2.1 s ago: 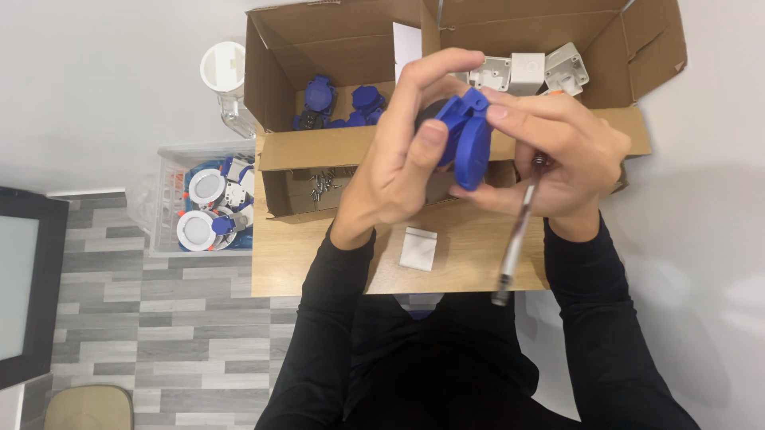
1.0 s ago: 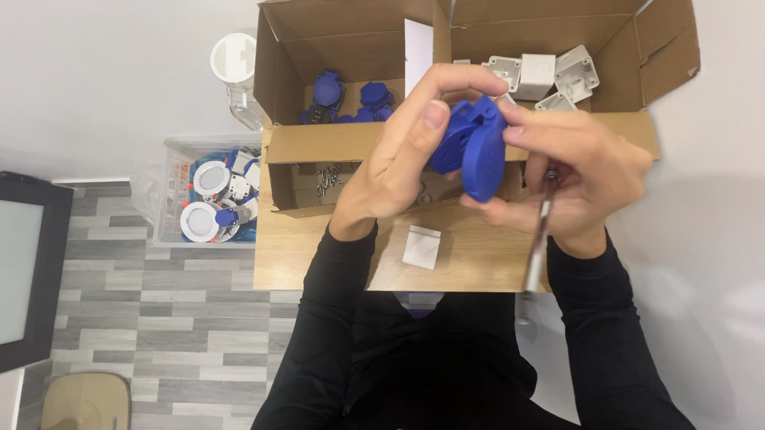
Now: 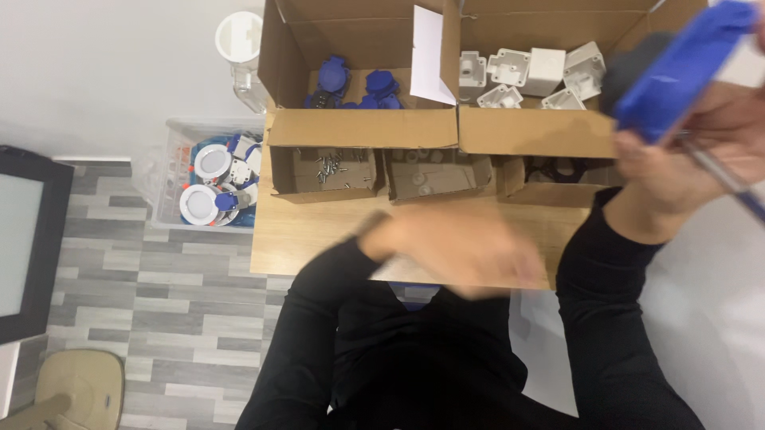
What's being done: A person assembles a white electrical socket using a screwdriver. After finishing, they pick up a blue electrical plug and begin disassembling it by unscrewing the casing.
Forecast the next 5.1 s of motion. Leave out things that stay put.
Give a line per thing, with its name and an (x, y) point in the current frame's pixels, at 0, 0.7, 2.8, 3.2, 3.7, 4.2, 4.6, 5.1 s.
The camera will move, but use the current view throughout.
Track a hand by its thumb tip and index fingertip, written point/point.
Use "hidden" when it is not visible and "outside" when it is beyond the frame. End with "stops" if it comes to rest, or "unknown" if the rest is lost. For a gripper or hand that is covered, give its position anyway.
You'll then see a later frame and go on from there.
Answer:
blue socket insert with hinged lid: (675, 74) (690, 73) (677, 88) (634, 142) (583, 123) (460, 88) (372, 55) hidden
orange-handled screwdriver: (703, 159) (719, 132) (730, 169) (661, 209) (644, 185) (590, 184) (467, 225) (453, 221)
left hand: (500, 282)/(539, 282) (526, 428)/outside (549, 340)/(567, 352) (603, 187)/(646, 68) (545, 105)/(610, 53) (469, 125)/(452, 37) (387, 44)/(353, 62) (379, 76)/(368, 72)
right hand: (625, 114)/(705, 72) (662, 98)/(700, 83) (633, 120)/(714, 106) (583, 160)/(690, 123) (564, 181)/(617, 103) (509, 154)/(546, 100) (436, 254)/(434, 227) (425, 256)/(430, 221)

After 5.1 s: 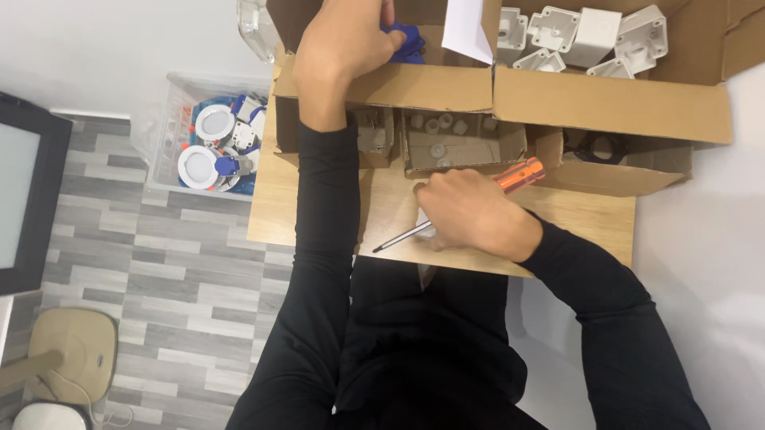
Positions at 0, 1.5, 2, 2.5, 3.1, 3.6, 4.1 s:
white square socket housing: (427, 222) (558, 102) (573, 124) (583, 83) (646, 84) (603, 95) (627, 108)
orange-handled screwdriver: (464, 207) (662, 215) (661, 223) (651, 218) (693, 196) (670, 197) (690, 209)
left hand: (396, 37)/(384, 31) (531, 160)/(574, 28) (536, 154)/(598, 94) (540, 142)/(601, 21) (548, 170)/(590, 109) (590, 171)/(605, 3) (544, 142)/(608, 121)
right hand: (430, 242)/(438, 205) (573, 143)/(642, 132) (560, 165)/(651, 149) (602, 139)/(632, 151) (581, 122)/outside (558, 176)/(713, 97) (600, 182)/(712, 18)

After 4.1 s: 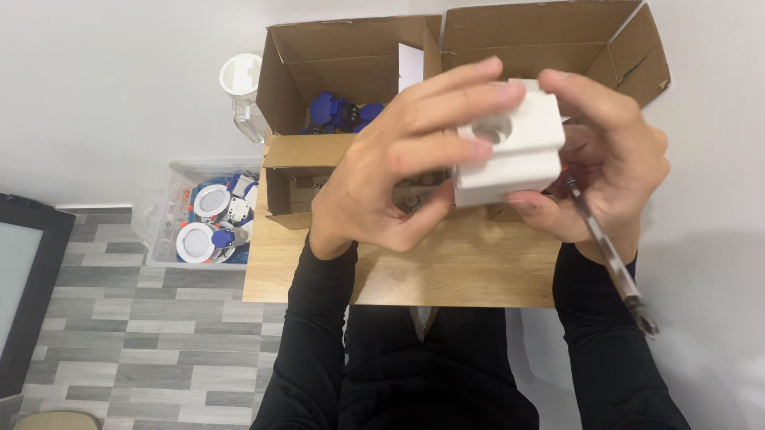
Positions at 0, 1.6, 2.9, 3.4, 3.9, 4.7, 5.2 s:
white square socket housing: (508, 141) (525, 128) hidden hidden hidden hidden hidden
orange-handled screwdriver: (582, 209) (591, 177) hidden (471, 256) (516, 245) (508, 249) (515, 262)
assembled white socket with blue lid: (228, 238) (228, 238) (228, 238) hidden hidden (183, 236) (336, 300)
left hand: (460, 172)/(481, 149) (491, 139)/(507, 122) (377, 123)/(370, 119) (221, 188)/(209, 193) (250, 241)/(237, 219) (208, 236)/(182, 220) (352, 298)/(347, 264)
right hand: (515, 198)/(555, 79) (520, 180)/(568, 66) (489, 129)/(486, 123) (466, 255)/(452, 248) (503, 238)/(492, 237) (492, 244)/(489, 237) (440, 291)/(446, 265)

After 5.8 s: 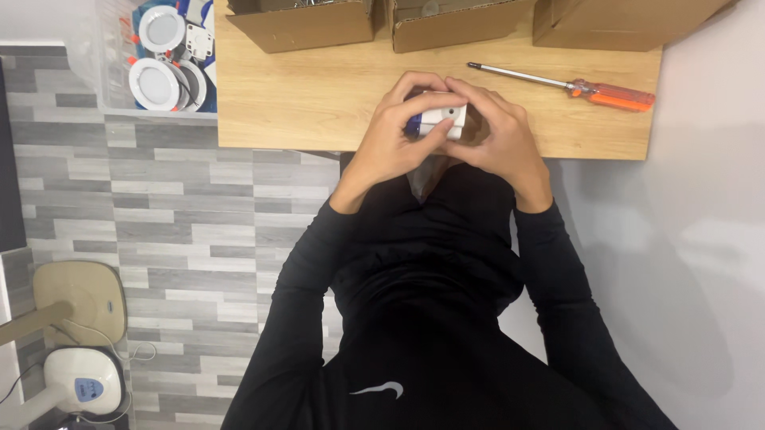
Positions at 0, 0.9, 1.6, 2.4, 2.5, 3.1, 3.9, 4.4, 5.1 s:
orange-handled screwdriver: (562, 85) (562, 85) (562, 85) (562, 85) (562, 85) (562, 85) (562, 85) (565, 85) (561, 140)
assembled white socket with blue lid: (436, 119) (437, 116) (441, 113) (442, 113) (440, 111) (437, 108) (439, 109) (439, 105) (432, 101)
small round white cable cap: (451, 112) (450, 109) (453, 103) (449, 100) (445, 95) hidden hidden hidden hidden
left hand: (453, 120)/(463, 100) (454, 122)/(456, 97) (462, 113)/(465, 89) (462, 111)/(470, 93) (464, 102)/(461, 82) (438, 1)/(408, 19) (448, 92)/(460, 90) (432, 133)/(465, 102) (458, 141)/(437, 76)
right hand: (432, 141)/(448, 81) (433, 134)/(449, 83) (439, 126)/(452, 86) (434, 129)/(450, 82) (431, 133)/(451, 80) (430, 137)/(450, 78) (429, 142)/(455, 77) (586, 105)/(591, 77) (613, 168)/(616, 165)

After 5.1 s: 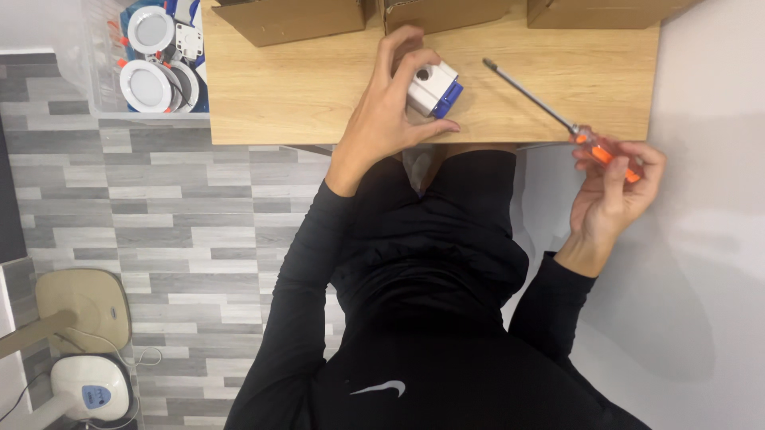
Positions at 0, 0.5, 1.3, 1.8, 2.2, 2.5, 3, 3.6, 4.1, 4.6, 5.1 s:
orange-handled screwdriver: (567, 125) (543, 145) (539, 152) (538, 151) (536, 148) (532, 155) (538, 147) (536, 151) (534, 152) (534, 154) (537, 149)
right hand: (622, 152)/(623, 149) (609, 158)/(609, 158) (602, 154)/(580, 178) (579, 166)/(582, 160) (562, 176)/(581, 169) (586, 154)/(578, 154) (572, 171)/(592, 152) (566, 173)/(589, 160) (577, 166)/(578, 164) (587, 156)/(576, 155) (586, 164)/(583, 150)

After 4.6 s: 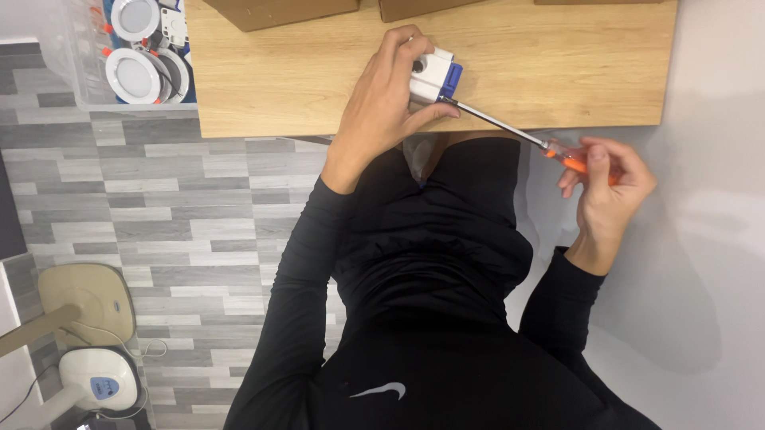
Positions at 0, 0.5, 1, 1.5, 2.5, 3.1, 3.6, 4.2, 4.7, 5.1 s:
orange-handled screwdriver: (540, 143) (545, 138) (549, 135) (548, 137) (551, 138) (561, 133) (571, 125) (578, 116) (559, 128) (548, 127)
left hand: (464, 114)/(430, 50) (464, 111)/(431, 50) (462, 107)/(431, 49) (462, 105)/(430, 47) (443, 97)/(428, 49) (449, 78)/(439, 68) outside (457, 96)/(439, 44) (444, 103)/(431, 80) (441, 104)/(434, 75)
right hand: (597, 144)/(585, 143) (596, 154)/(592, 139) (579, 162)/(597, 158) (582, 155)/(593, 154) (596, 155)/(597, 146) (613, 160)/(611, 146) (611, 160)/(623, 139) (647, 146)/(643, 142) (629, 149)/(627, 147) (616, 145)/(611, 141)

